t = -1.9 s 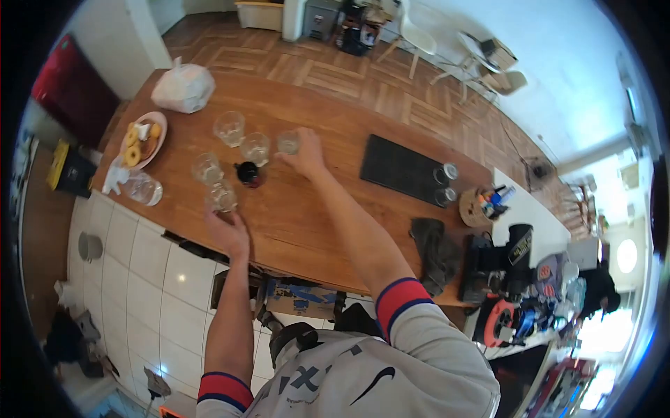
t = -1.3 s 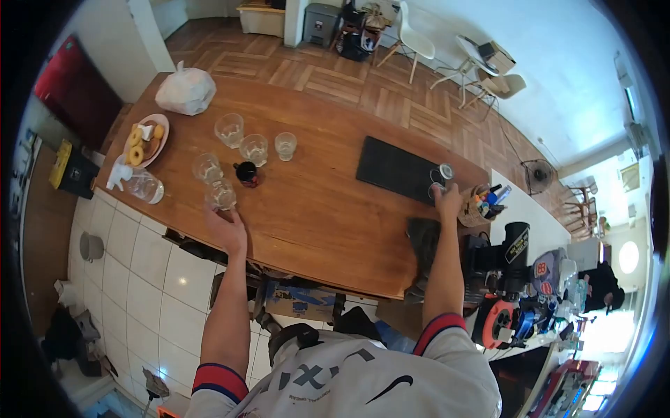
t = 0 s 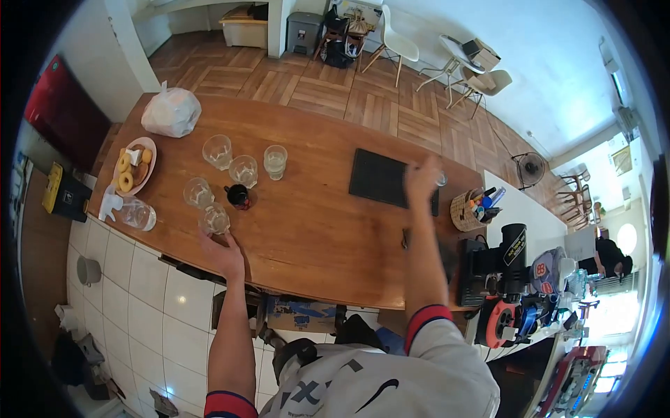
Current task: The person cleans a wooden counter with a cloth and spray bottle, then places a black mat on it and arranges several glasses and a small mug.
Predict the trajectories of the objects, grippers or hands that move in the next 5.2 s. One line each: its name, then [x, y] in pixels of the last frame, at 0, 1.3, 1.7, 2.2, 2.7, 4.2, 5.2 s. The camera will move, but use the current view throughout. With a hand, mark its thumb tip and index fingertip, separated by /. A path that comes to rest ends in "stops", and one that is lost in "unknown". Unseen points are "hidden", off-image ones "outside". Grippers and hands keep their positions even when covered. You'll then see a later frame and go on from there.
small clear glass: [275, 159] [275, 159] [276, 157] [265, 196] stops
small clear glass: [440, 180] [265, 199] stops
black rubber mat: [387, 180] [387, 180] [387, 180] [387, 180] [387, 180] [511, 227] [372, 377]
left hand: [226, 230]/[200, 224] [223, 233]/[199, 226] [223, 233]/[199, 226] [226, 232]/[203, 225] [227, 230]/[203, 223] [234, 230]/[203, 222] [261, 351]/[280, 353]
right hand: [407, 162]/[420, 154] [259, 202]/[282, 173] [268, 167]/[283, 145] [263, 209]/[271, 185] [371, 214]/[383, 206] [557, 272]/[558, 265] outside

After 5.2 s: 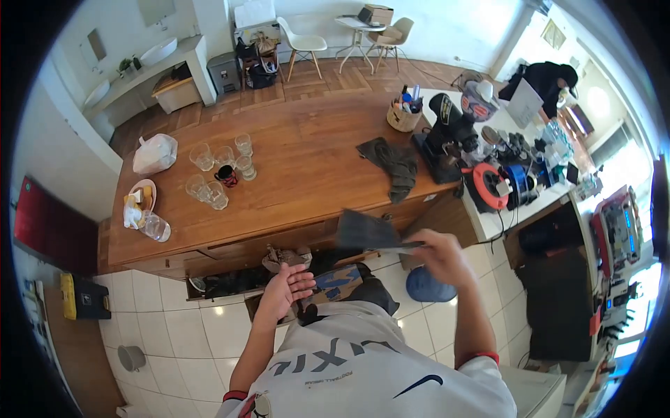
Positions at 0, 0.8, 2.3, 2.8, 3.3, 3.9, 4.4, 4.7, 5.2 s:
black rubber mat: [375, 232] [239, 302] [278, 316] [278, 314] [287, 313] [293, 305] [291, 303] [298, 299] [274, 289]
dark gray cloth: [393, 164] [389, 160] [309, 141] [328, 180] [300, 125] [328, 136] [364, 170] [366, 140] [361, 131]
left hand: [279, 263]/[299, 267] [224, 319]/[225, 309] [266, 325]/[268, 323] [265, 322]/[267, 320] [273, 321]/[274, 321] [281, 312]/[282, 313] [280, 309]/[281, 309] [285, 307]/[285, 306] [269, 305]/[266, 296]
right hand: [412, 254]/[410, 247] [391, 170]/[396, 156] [293, 132]/[295, 127] [317, 177]/[316, 166] [288, 117]/[290, 110] [315, 126]/[316, 120] [356, 163]/[354, 152] [352, 126]/[354, 119] [348, 121]/[351, 112]

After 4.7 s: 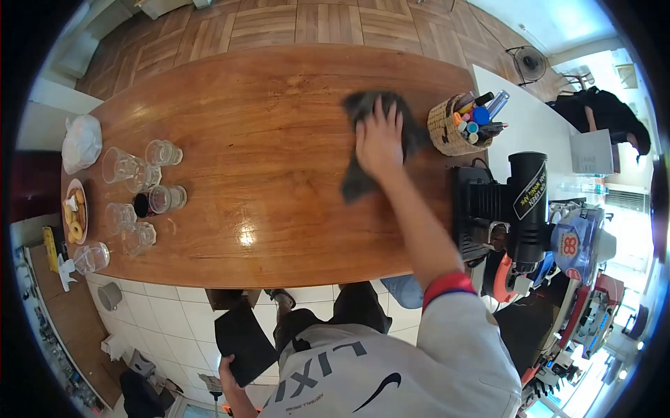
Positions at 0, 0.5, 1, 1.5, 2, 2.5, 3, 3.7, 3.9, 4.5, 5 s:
black rubber mat: [246, 342] [217, 368] [225, 239] [218, 199] stops
dark gray cloth: [380, 136] [376, 122] [370, 201] [368, 198] [370, 197] [371, 236] [314, 165] [382, 334] [399, 353] [371, 256] [426, 242]
clear spray bottle with white nozzle: [87, 259] [87, 259] [87, 259] [87, 259] [91, 270] [259, 342] [281, 362] [264, 367] [272, 366] [260, 363] [304, 299]
left hand: [231, 357]/[233, 346] [213, 395]/[209, 377] [194, 278]/[197, 241] [97, 257]/[87, 278] [74, 269]/[80, 289] [249, 341]/[235, 324] [285, 364]/[280, 352] [271, 374]/[268, 366] [281, 373]/[279, 365] [263, 359]/[256, 350] [320, 281]/[309, 274]
right hand: [360, 126]/[370, 109] [357, 112]/[368, 92] [355, 199]/[366, 175] [349, 198]/[365, 175] [356, 196]/[368, 174] [365, 237]/[370, 225] [304, 135]/[306, 127] [385, 323]/[387, 316] [407, 347]/[407, 341] [378, 252]/[385, 241] [412, 249]/[425, 240]

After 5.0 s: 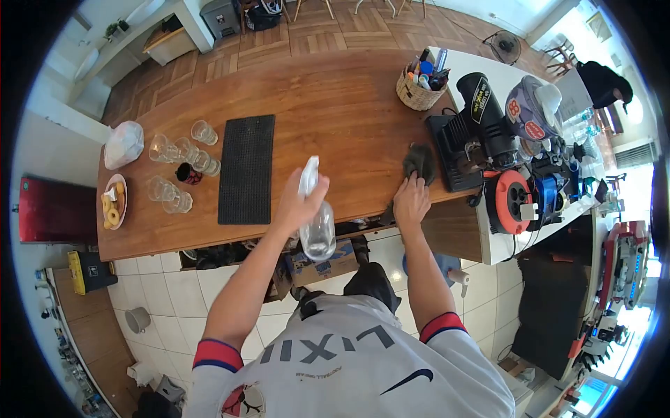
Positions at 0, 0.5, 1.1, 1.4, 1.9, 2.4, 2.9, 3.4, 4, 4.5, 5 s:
dark gray cloth: [416, 172] [420, 169] [418, 167] [419, 166] [420, 166] [404, 161] [370, 78] [357, 91] [278, 89] [321, 146] [318, 98]
clear spray bottle with white nozzle: [316, 219] [302, 134] [327, 111] [351, 113] [367, 160] [357, 106] [306, 156] [280, 220] [287, 259] [299, 265] [314, 270]
left hand: [324, 181]/[316, 185] [300, 98]/[298, 103] [335, 83]/[332, 85] [359, 87]/[357, 90] [384, 133]/[381, 128] [368, 82]/[364, 82] [307, 159]/[300, 155] [283, 228]/[275, 225] [290, 260]/[285, 254] [302, 265]/[298, 259] [314, 269]/[309, 262]
right hand: [406, 181]/[415, 172] [406, 181]/[416, 171] [405, 181]/[415, 171] [405, 181]/[415, 170] [404, 181]/[415, 171] [385, 172]/[390, 157] [354, 57]/[363, 50] [330, 84]/[333, 70] [254, 96]/[245, 92] [305, 160]/[299, 142] [297, 98]/[299, 80]

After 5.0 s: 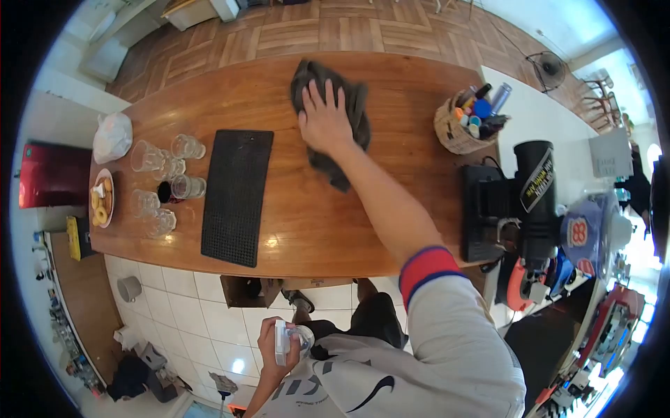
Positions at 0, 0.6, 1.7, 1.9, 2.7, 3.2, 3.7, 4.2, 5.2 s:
dark gray cloth: [331, 118] [397, 111] [422, 207] [416, 208] [429, 191] [412, 216] [458, 308] [420, 297] [457, 294]
clear spray bottle with white nozzle: [294, 340] [303, 323] [291, 360] [288, 364] [285, 365] [290, 371] [283, 370] [276, 372] [277, 372]
left hand: [295, 334]/[291, 326] [304, 319]/[301, 311] [291, 352]/[290, 348] [288, 356]/[287, 351] [287, 358]/[283, 352] [294, 365]/[292, 359] [289, 367]/[289, 361] [281, 366]/[281, 361] [283, 367]/[281, 361]
right hand: [304, 114]/[310, 89] [372, 91]/[385, 72] [441, 164]/[442, 167] [428, 176]/[431, 175] [456, 156]/[457, 156] [439, 185]/[454, 177] [482, 288]/[484, 281] [466, 278]/[477, 268] [497, 267]/[505, 258]

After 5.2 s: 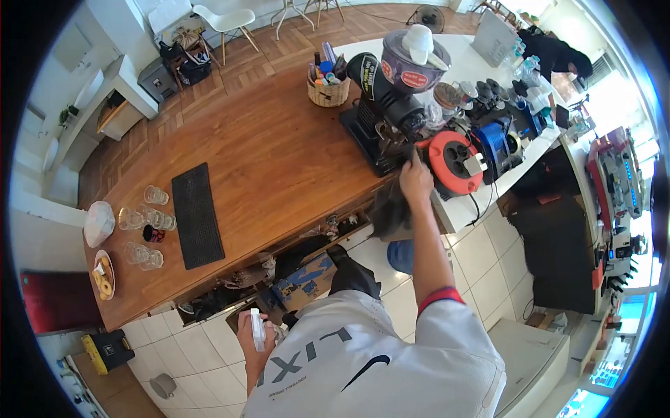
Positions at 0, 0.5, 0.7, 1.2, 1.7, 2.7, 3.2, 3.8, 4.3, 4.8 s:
dark gray cloth: [392, 204] [385, 201] [366, 201] [392, 189] [317, 200] [244, 167] [246, 138] [296, 152] [317, 185] [246, 269]
clear spray bottle with white nozzle: [265, 331] [266, 327] [265, 328] [265, 327] [254, 340] [257, 361] [250, 341] [256, 309] [252, 343] [243, 358]
left hand: [267, 324]/[264, 318] [268, 320]/[265, 313] [268, 321]/[264, 316] [268, 322]/[264, 316] [258, 334]/[250, 328] [257, 354]/[253, 352] [253, 332]/[250, 330] [256, 302]/[254, 299] [254, 336]/[250, 332] [245, 352]/[240, 348]
right hand: [406, 162]/[411, 153] [398, 165]/[403, 151] [375, 183]/[381, 168] [400, 162]/[408, 151] [314, 174]/[320, 166] [229, 162]/[230, 157] [232, 136]/[236, 130] [278, 147]/[287, 125] [304, 185]/[308, 171] [258, 256]/[257, 252]

